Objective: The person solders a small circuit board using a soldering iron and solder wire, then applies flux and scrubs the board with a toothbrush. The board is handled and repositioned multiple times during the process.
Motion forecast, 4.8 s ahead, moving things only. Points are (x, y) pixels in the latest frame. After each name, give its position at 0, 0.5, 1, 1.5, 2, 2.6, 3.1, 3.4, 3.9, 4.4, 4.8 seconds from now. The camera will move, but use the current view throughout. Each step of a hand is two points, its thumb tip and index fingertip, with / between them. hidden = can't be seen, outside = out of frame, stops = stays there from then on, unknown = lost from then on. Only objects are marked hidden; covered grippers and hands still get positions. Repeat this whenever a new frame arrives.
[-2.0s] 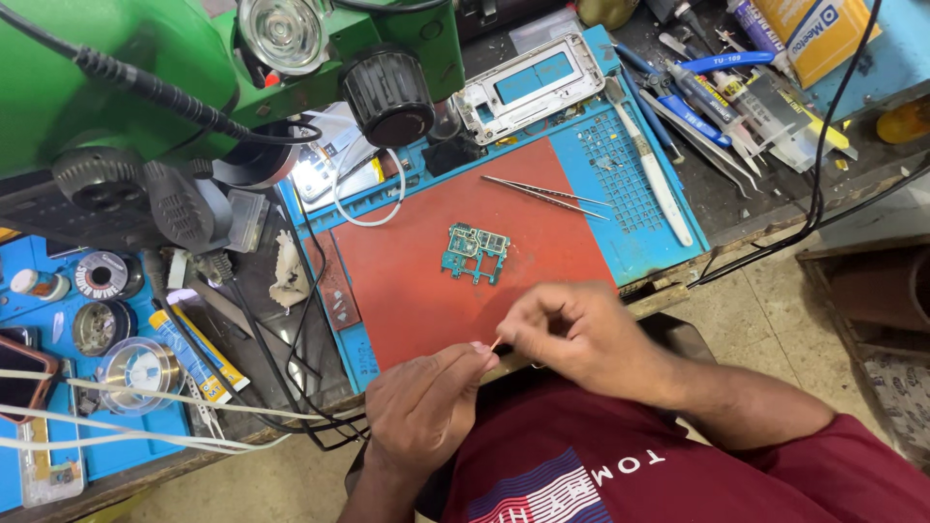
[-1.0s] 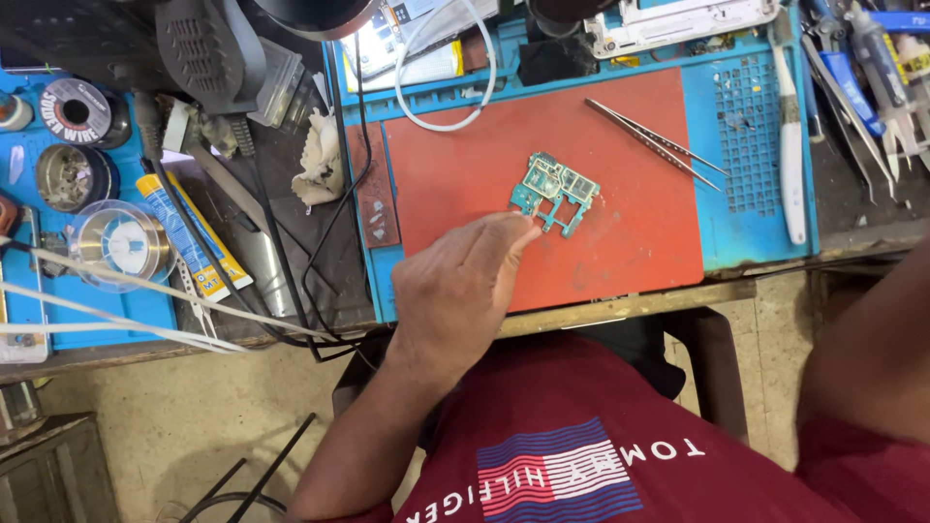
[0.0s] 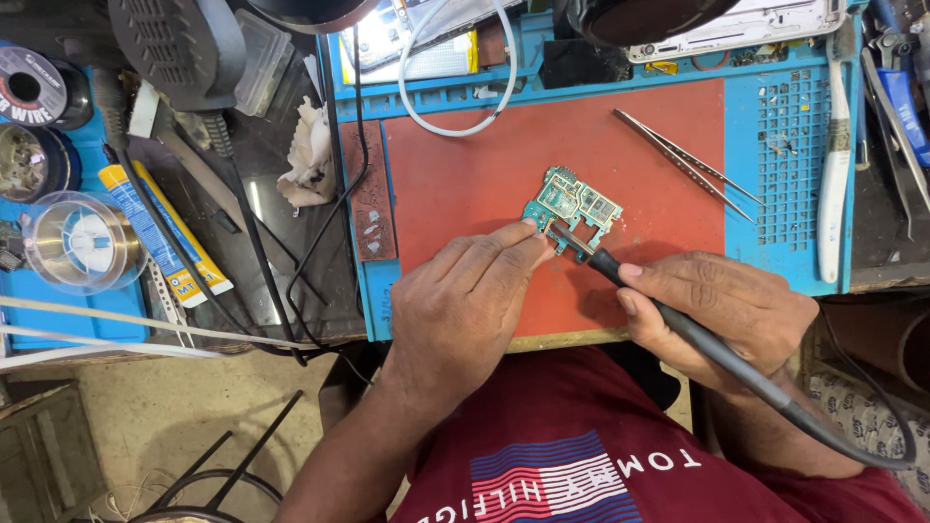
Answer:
black and grey soldering iron: (692, 331) (691, 332) (730, 328) (691, 331) (686, 333) (683, 331) (680, 333) (674, 339) (708, 343) (714, 339) (707, 334)
copper desoldering wick strip: (546, 228) (553, 227) (552, 229) (550, 230) (550, 228) (552, 227) (549, 229) (550, 231) (556, 232) (562, 235) (565, 235)
right hand: (619, 286)/(635, 260) (616, 284)/(634, 259) (645, 300)/(672, 264) (626, 286)/(642, 255) (621, 288)/(634, 259) (619, 290)/(634, 265) (616, 291)/(630, 265) (617, 305)/(621, 280) (645, 314)/(653, 282) (633, 296)/(649, 267) (631, 295)/(648, 266)

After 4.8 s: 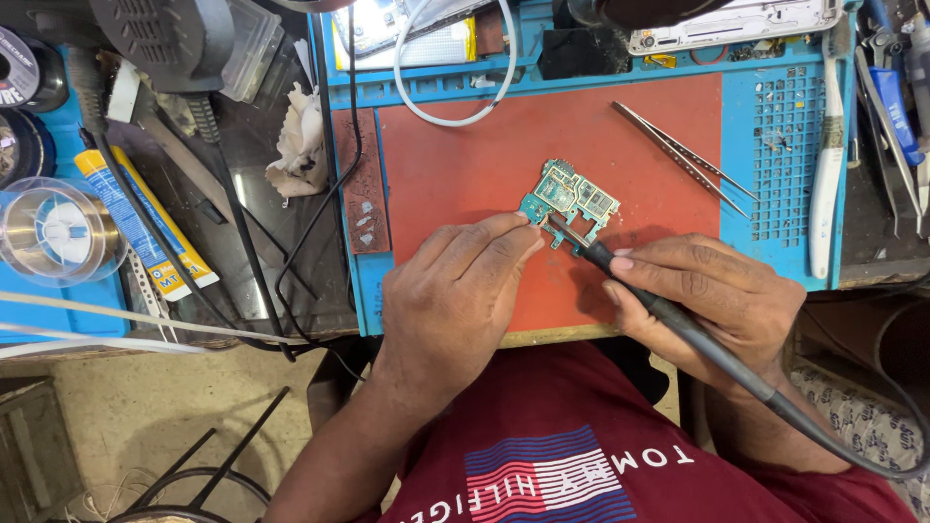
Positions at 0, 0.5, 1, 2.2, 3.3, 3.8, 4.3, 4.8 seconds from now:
copper desoldering wick strip: (542, 222) (541, 222) (541, 223) (539, 239) (528, 234) stops
left hand: (529, 252)/(530, 231) (533, 251)/(535, 230) (533, 254)/(532, 231) (523, 279)/(539, 259) stops
right hand: (606, 284)/(623, 255) (605, 283)/(628, 254) (602, 284)/(622, 260) (596, 277)/(618, 250) stops

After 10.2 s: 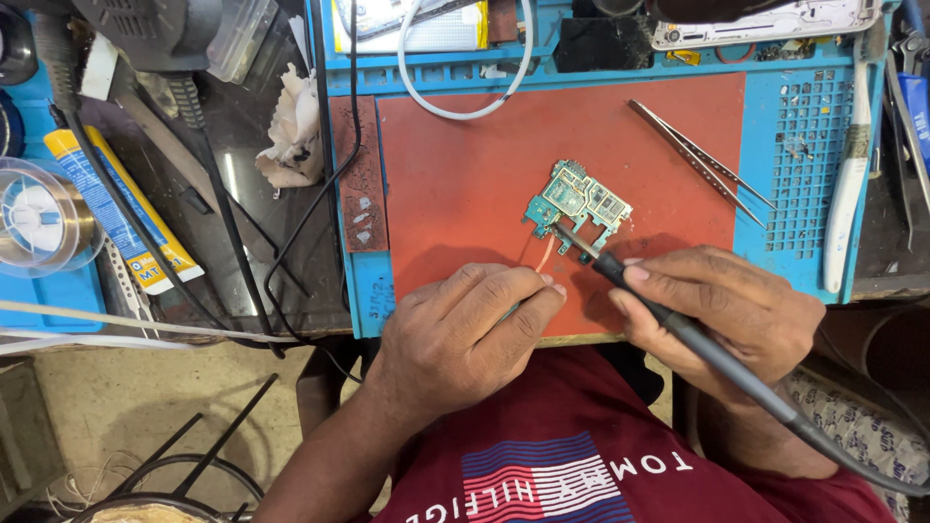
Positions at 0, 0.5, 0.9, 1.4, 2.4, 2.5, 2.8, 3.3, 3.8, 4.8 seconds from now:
left hand: (535, 298)/(551, 288) (536, 298)/(551, 288) (537, 298)/(551, 288) (541, 299)/(553, 289) (543, 303)/(553, 293) (542, 304)/(553, 294) (544, 312)/(556, 300) stops

